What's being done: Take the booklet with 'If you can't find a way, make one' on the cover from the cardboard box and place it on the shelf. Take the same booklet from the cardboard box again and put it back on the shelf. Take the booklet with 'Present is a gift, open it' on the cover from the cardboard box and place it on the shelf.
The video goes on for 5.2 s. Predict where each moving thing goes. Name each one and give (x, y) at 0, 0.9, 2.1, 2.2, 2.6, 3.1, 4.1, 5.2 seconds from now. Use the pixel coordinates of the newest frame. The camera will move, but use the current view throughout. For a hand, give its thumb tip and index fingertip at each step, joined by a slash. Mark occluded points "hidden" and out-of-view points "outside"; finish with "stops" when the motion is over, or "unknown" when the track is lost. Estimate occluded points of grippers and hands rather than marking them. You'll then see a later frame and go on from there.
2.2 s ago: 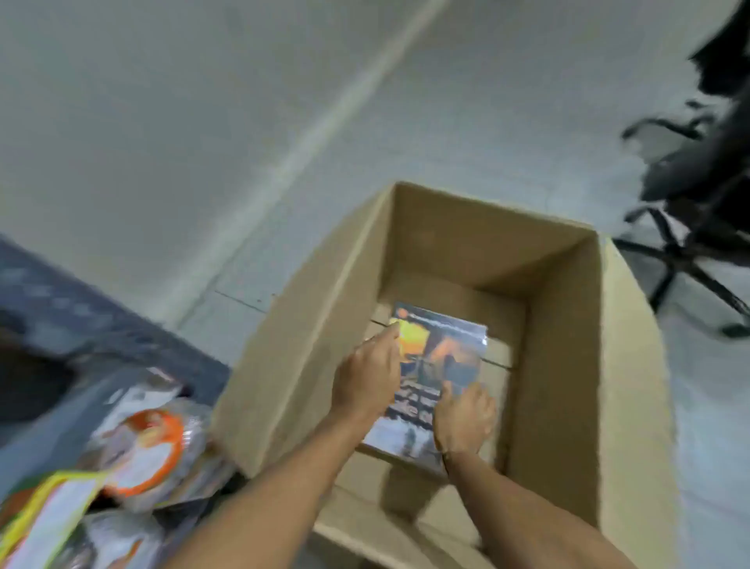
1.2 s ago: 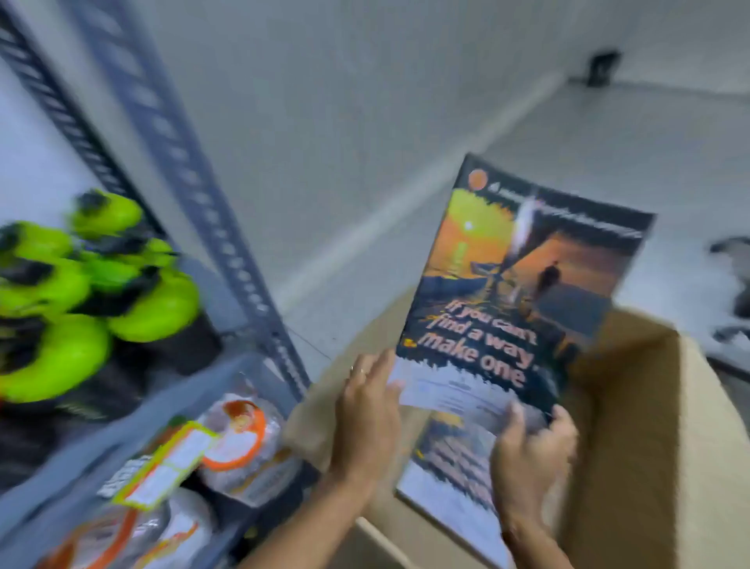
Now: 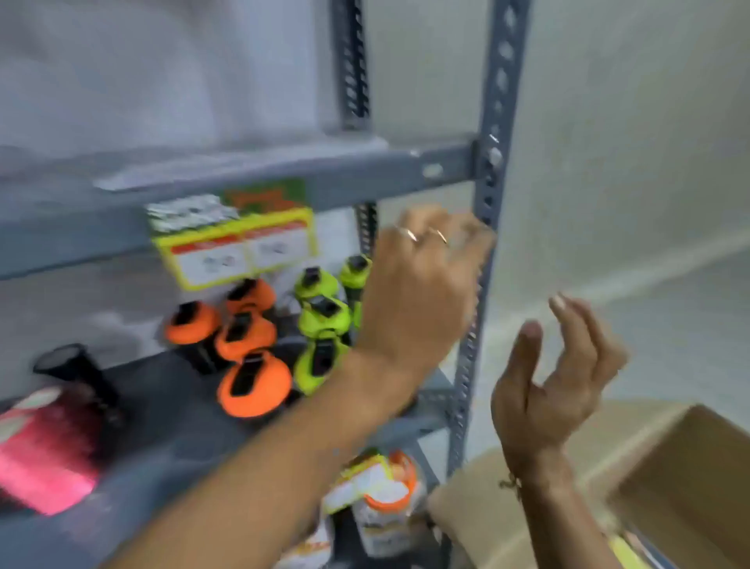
dark sunset booklet 'If you can't find a way, make one': (635, 551) outside (213, 76) (230, 124) (246, 155) hidden hidden hidden
colorful booklet 'Present is a gift, open it': hidden hidden hidden hidden hidden outside outside (252, 156)
left hand: (459, 259)/(474, 247) outside (122, 131)/(118, 145) (130, 150)/(126, 161) (476, 281)/(494, 282) outside (533, 440)/(533, 390) (472, 264)/(488, 248)
right hand: (537, 317)/(553, 294) outside (350, 98)/(354, 106) (359, 118)/(358, 128) (569, 259)/(571, 235) outside (730, 512)/outside (561, 281)/(567, 262)

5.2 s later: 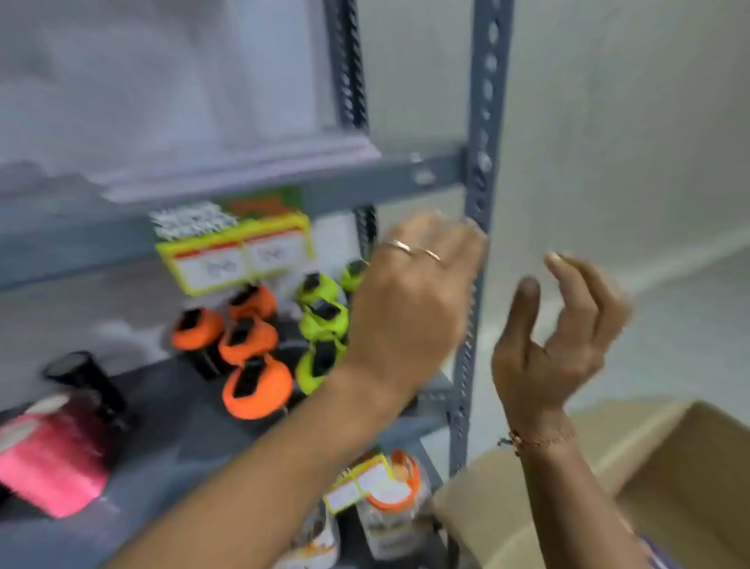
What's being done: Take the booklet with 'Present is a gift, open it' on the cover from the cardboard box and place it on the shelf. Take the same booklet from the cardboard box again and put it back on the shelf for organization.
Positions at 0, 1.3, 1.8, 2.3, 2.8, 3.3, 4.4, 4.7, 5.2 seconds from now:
colorful booklet 'Present is a gift, open it': (656, 554) outside outside (164, 86) (183, 91) (175, 91) (180, 86) (185, 88) (188, 92)
left hand: (457, 261)/(473, 244) (605, 538)/(603, 504) (98, 111)/(53, 54) (149, 118)/(150, 154) (148, 157)/(134, 142) (135, 163)/(120, 139) (121, 149)/(123, 141) (132, 163)/(118, 140) (133, 171)/(113, 144)
right hand: (544, 275)/(550, 256) outside (376, 100)/(397, 68) (293, 109)/(317, 130) (318, 132)/(329, 120) (319, 125)/(332, 106) (329, 119)/(341, 110) (328, 119)/(341, 109) (333, 124)/(349, 107)

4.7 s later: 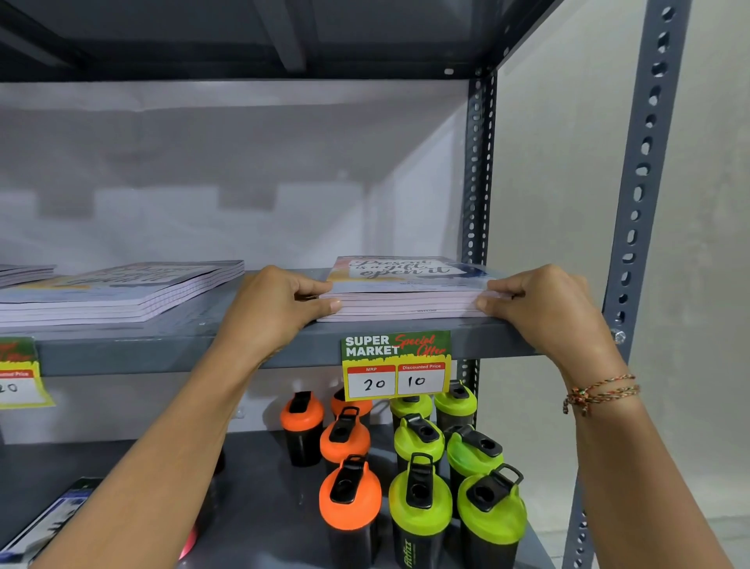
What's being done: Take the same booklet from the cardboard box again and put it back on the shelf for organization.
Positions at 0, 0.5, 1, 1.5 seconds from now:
left hand: (338, 297)/(330, 277) (338, 303)/(327, 280) (337, 304)/(326, 282) (388, 310)/(386, 268)
right hand: (482, 287)/(490, 277) (487, 292)/(499, 278) (485, 296)/(502, 276) (429, 304)/(436, 277)

